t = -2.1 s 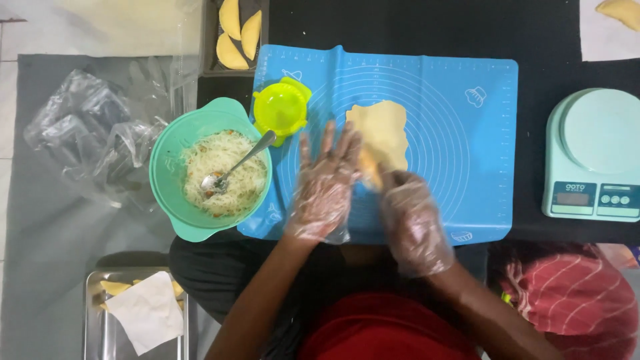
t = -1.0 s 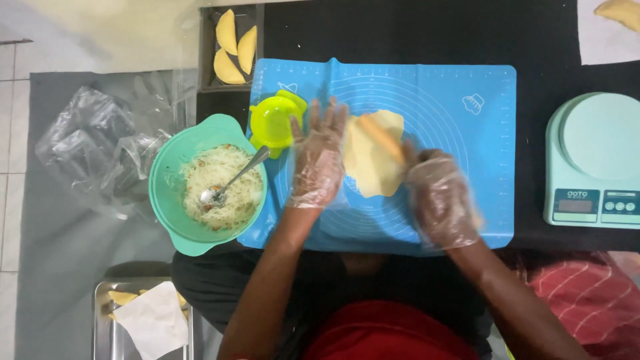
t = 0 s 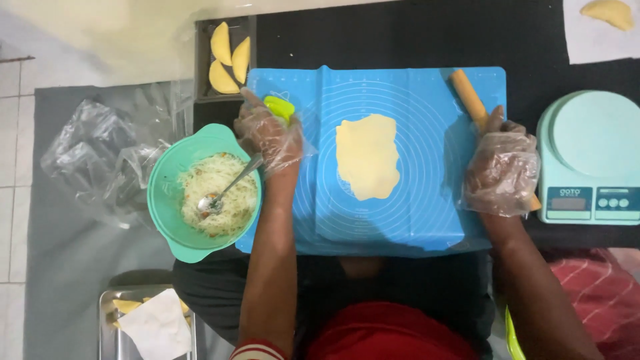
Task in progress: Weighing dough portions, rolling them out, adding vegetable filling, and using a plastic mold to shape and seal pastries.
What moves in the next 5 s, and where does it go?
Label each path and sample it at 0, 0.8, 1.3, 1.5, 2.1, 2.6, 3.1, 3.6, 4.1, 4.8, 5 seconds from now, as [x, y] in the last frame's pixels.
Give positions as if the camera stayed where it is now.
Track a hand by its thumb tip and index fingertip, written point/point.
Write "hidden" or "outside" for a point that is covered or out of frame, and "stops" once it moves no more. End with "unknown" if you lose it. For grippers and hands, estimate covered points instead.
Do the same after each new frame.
wooden rolling pin: [495, 139] [481, 132] stops
flat sheet of dough: [367, 156] [367, 156] [366, 158] [367, 158] [367, 157] [368, 157] [367, 161] [372, 160] [365, 162] [460, 201] [458, 204]
lime green plastic pastry mold: [272, 120] [419, 195] [419, 195] [419, 195] [419, 195] [426, 203] [437, 184] stops
left hand: [299, 116]/[243, 91] [389, 171]/[375, 150] [345, 128]/[341, 123] [338, 123]/[342, 123] [343, 125]/[344, 118] [337, 122]/[343, 114] [352, 129]/[348, 125] [353, 136]/[356, 124] [338, 166]/[345, 146] [430, 213]/[441, 191] [435, 197]/[445, 183]
right hand: [486, 130]/[496, 106] [474, 115]/[481, 117] [402, 113]/[399, 122] [399, 121]/[403, 115] [391, 118]/[393, 114] [442, 198]/[434, 172] [382, 123]/[385, 133] [391, 122]/[391, 123] [394, 139]/[399, 138] [491, 205]/[489, 189] [493, 192]/[493, 178]

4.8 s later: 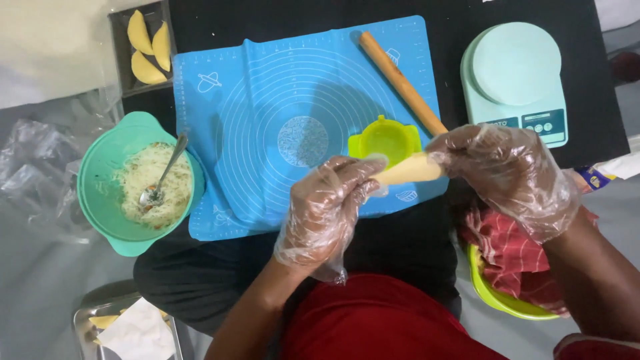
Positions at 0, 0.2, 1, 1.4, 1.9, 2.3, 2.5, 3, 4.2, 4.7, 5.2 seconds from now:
flat sheet of dough: [408, 170] [410, 173] [386, 148] [381, 150] stops
lime green plastic pastry mold: [385, 145] [385, 145] [385, 145] [385, 145] [372, 149] [374, 152] stops
left hand: [377, 188]/[381, 163] [383, 170]/[388, 155] [363, 128]/[365, 113] [352, 128]/[342, 104] [371, 180]/[366, 161] [370, 180]/[364, 175] [368, 187]/[365, 179] [366, 180]/[367, 155] [359, 193]/[365, 167] [360, 190]/[368, 170] [363, 186]/[362, 153]
right hand: [439, 169]/[434, 153] [443, 156]/[441, 141] [412, 117]/[402, 106] [418, 98]/[412, 100] [401, 143]/[408, 135] [410, 141]/[415, 146] [411, 142]/[414, 144] [396, 192]/[404, 140] [414, 195]/[410, 188] [365, 194]/[374, 188] [376, 195]/[400, 142]

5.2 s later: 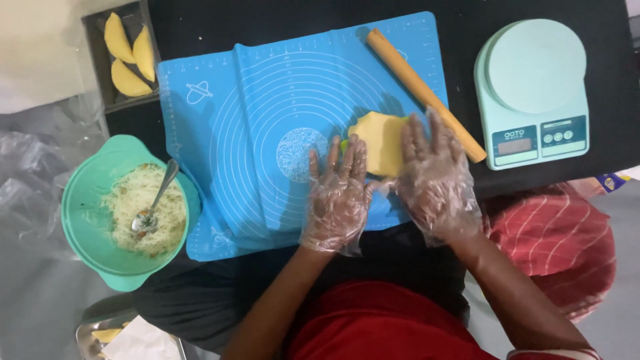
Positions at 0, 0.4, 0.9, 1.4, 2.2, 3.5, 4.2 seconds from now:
flat sheet of dough: [381, 144] [381, 144] [381, 144] [378, 154] [324, 248] [304, 225] [310, 242]
lime green plastic pastry mold: [380, 143] [380, 143] [380, 143] [376, 157] [324, 248] [303, 229] [308, 245]
left hand: [367, 176]/[365, 143] [372, 170]/[361, 125] [371, 163]/[359, 115] [353, 235]/[366, 228] [310, 267]/[322, 246] [309, 267]/[307, 224] [280, 272]/[295, 224]
right hand: [381, 186]/[404, 130] [381, 185]/[402, 117] [385, 153]/[402, 86] [364, 186]/[363, 133] [347, 287]/[354, 235] [323, 297]/[306, 261] [351, 267]/[352, 203]

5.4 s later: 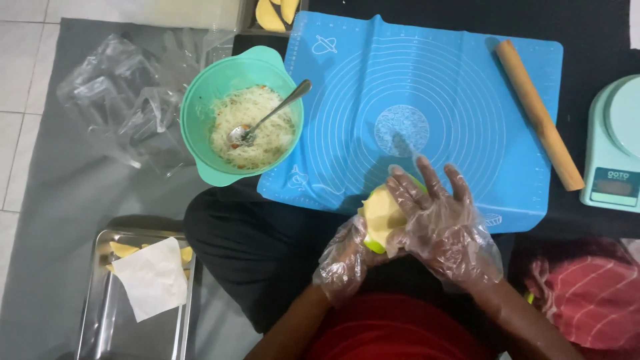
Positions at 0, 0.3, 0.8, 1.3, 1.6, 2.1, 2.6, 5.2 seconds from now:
flat sheet of dough: [392, 212] [387, 215] [382, 207] [354, 221] [292, 235] [264, 228] [328, 212] [370, 137]
lime green plastic pastry mold: [393, 212] [386, 214] [382, 206] [354, 220] [293, 233] [265, 230] [326, 212] [368, 138]
metal spoon: [270, 114] [270, 114] [270, 114] [270, 114] [249, 125] [225, 140] [239, 117] [440, 105]
left hand: [387, 246]/[380, 212] [369, 214]/[384, 194] [358, 204]/[355, 204] [316, 227]/[332, 214] [256, 246]/[282, 227] [231, 249]/[254, 227] [308, 232]/[315, 205] [333, 132]/[364, 124]
right hand: [404, 206]/[389, 171] [432, 181]/[423, 169] [408, 191]/[410, 179] [371, 161]/[365, 138] [255, 119]/[265, 106] [229, 144]/[218, 127] [257, 103]/[250, 38] [539, 77]/[539, 72]

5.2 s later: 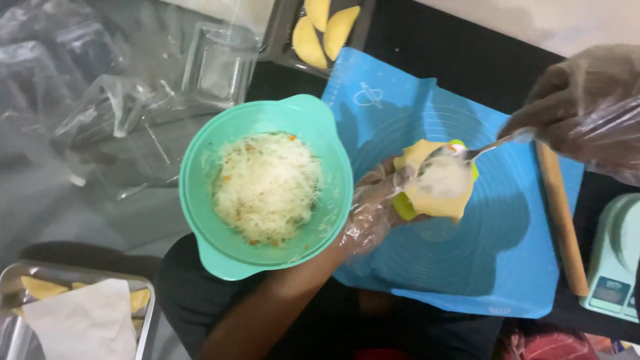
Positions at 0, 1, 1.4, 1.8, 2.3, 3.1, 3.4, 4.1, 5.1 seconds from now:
flat sheet of dough: [436, 180] [421, 144] [426, 148] [448, 145] [462, 121] [464, 135] [425, 138] [432, 139] [398, 126]
lime green plastic pastry mold: [433, 181] [421, 148] [426, 151] [448, 148] [462, 123] [463, 135] [431, 140] [431, 143] [401, 127]
metal spoon: [482, 149] [498, 153] [487, 163] [386, 161] [277, 151] stops
left hand: [404, 171]/[419, 160] [398, 153]/[409, 134] [404, 159]/[413, 131] [426, 167]/[425, 151] [437, 129]/[436, 111] [436, 138]/[436, 130] [413, 122]/[417, 129] [443, 150]/[425, 114] [430, 129]/[399, 117]
right hand: [561, 138]/[561, 133] [536, 189]/[536, 186] [499, 185]/[510, 162] [460, 202]/[472, 180] [528, 84]/[540, 66] [509, 98]/[493, 88] [438, 174]/[440, 160] [452, 144]/[447, 147] [434, 78]/[424, 95]

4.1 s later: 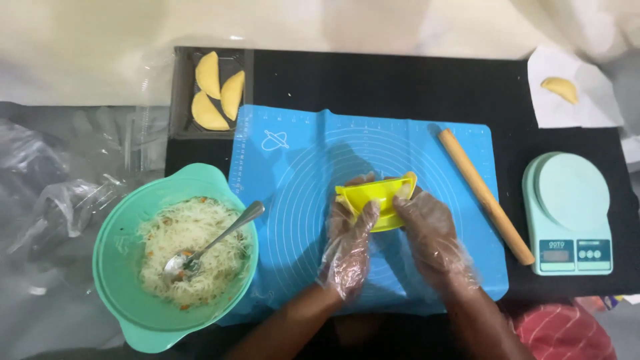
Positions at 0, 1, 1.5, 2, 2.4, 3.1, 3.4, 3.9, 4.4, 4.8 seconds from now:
flat sheet of dough: [378, 198] [362, 185] [364, 180] [373, 185] [368, 183] [358, 179] [351, 190] [371, 209] [371, 214] [369, 219]
lime green plastic pastry mold: [378, 202] [364, 185] [365, 186] [374, 189] [370, 187] [360, 183] [353, 195] [373, 214] [376, 219] [373, 224]
left hand: [378, 211]/[365, 180] [384, 186]/[359, 178] [379, 196]/[364, 183] [391, 200]/[371, 186] [383, 192]/[366, 174] [374, 180]/[356, 168] [373, 182]/[352, 171] [394, 200]/[373, 194] [382, 213]/[367, 203] [382, 209]/[365, 198]
right hand: [398, 198]/[400, 199] [382, 140]/[382, 153] [363, 150]/[368, 159] [386, 149]/[381, 165] [388, 150]/[374, 164] [374, 141]/[369, 159] [366, 163]/[366, 147] [379, 183]/[385, 163] [391, 174]/[389, 186] [387, 172]/[378, 192]

